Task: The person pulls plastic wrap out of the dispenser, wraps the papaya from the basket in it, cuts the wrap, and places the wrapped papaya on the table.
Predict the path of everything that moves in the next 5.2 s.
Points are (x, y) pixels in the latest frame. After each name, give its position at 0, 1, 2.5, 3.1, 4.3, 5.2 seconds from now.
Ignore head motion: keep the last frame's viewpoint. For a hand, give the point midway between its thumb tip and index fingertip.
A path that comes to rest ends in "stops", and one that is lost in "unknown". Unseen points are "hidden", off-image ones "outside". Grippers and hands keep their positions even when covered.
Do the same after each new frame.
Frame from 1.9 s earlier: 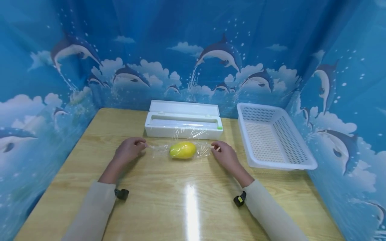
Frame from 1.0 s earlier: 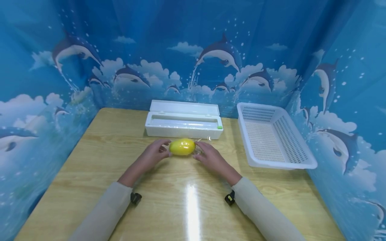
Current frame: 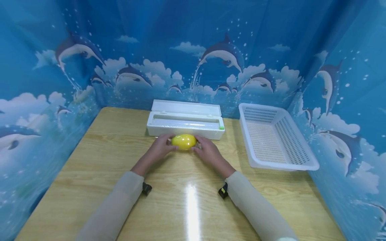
clear plastic wrap sheet: (184, 141) (187, 140) (194, 139) stops
left hand: (176, 142) (176, 138) (214, 126) (220, 127) (221, 128) (217, 129)
right hand: (192, 142) (191, 139) (217, 125) stops

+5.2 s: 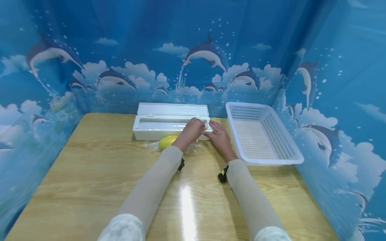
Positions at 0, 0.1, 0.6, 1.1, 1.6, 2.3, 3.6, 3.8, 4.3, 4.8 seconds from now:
yellow papaya: (169, 142) (169, 142) (169, 142) (169, 142) (169, 142) (169, 142) (169, 142) (169, 150) stops
clear plastic wrap sheet: (171, 143) (171, 143) (171, 143) (171, 143) (171, 143) (171, 143) (166, 149) (166, 151) (160, 156) (161, 158)
left hand: (205, 129) (204, 129) (195, 130) (175, 129) (150, 128) (135, 126) (145, 130) (145, 130) (142, 136) (141, 148)
right hand: (206, 126) (206, 126) (206, 126) (206, 126) (205, 126) (206, 126) (204, 133) (205, 133) (204, 140) (203, 154)

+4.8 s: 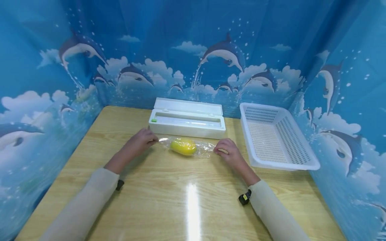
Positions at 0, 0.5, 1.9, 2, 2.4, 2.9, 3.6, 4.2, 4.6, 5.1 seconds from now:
left hand: (156, 142) (159, 141) (163, 145) (162, 145) (165, 148) (162, 146) (166, 139) (185, 147) stops
right hand: (215, 152) (210, 148) (207, 149) (207, 150) (206, 151) (208, 149) (208, 149) (192, 137) (192, 143) (194, 149)

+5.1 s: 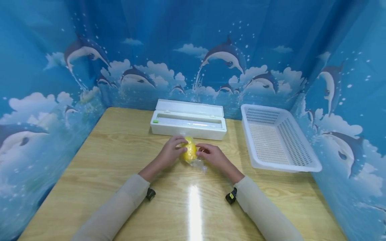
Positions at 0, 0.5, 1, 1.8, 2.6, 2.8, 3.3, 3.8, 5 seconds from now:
left hand: (187, 146) (192, 148) (195, 148) (195, 147) (194, 148) (194, 145) (195, 149) (195, 150) (192, 148)
right hand: (195, 150) (199, 154) (203, 163) (197, 172) (197, 157) (196, 154) stops

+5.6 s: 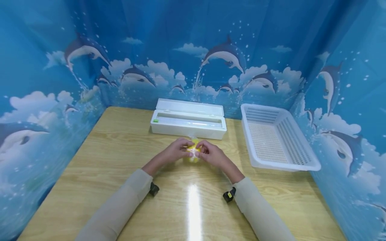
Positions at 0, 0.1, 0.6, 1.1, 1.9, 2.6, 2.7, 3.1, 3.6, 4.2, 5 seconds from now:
yellow papaya: (194, 150) (193, 150) (194, 151) (193, 152) (199, 157) (197, 158) (196, 158) (193, 154) (192, 150) stops
clear plastic wrap sheet: (194, 151) (193, 151) (194, 151) (193, 152) (199, 157) (199, 160) (198, 160) (194, 157) (192, 154) (192, 154) (190, 150)
right hand: (195, 151) (194, 152) (195, 152) (193, 155) (203, 148) (197, 152) (195, 152) (194, 149) (195, 160) (194, 167) (192, 156)

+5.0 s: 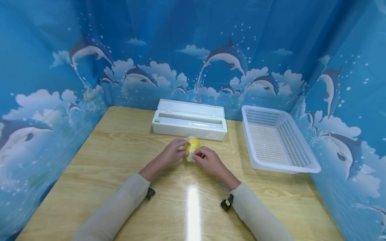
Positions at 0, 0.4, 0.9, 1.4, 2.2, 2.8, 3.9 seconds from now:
right hand: (192, 156) (194, 153) (194, 153) (194, 151) (191, 153) (191, 153) (193, 145)

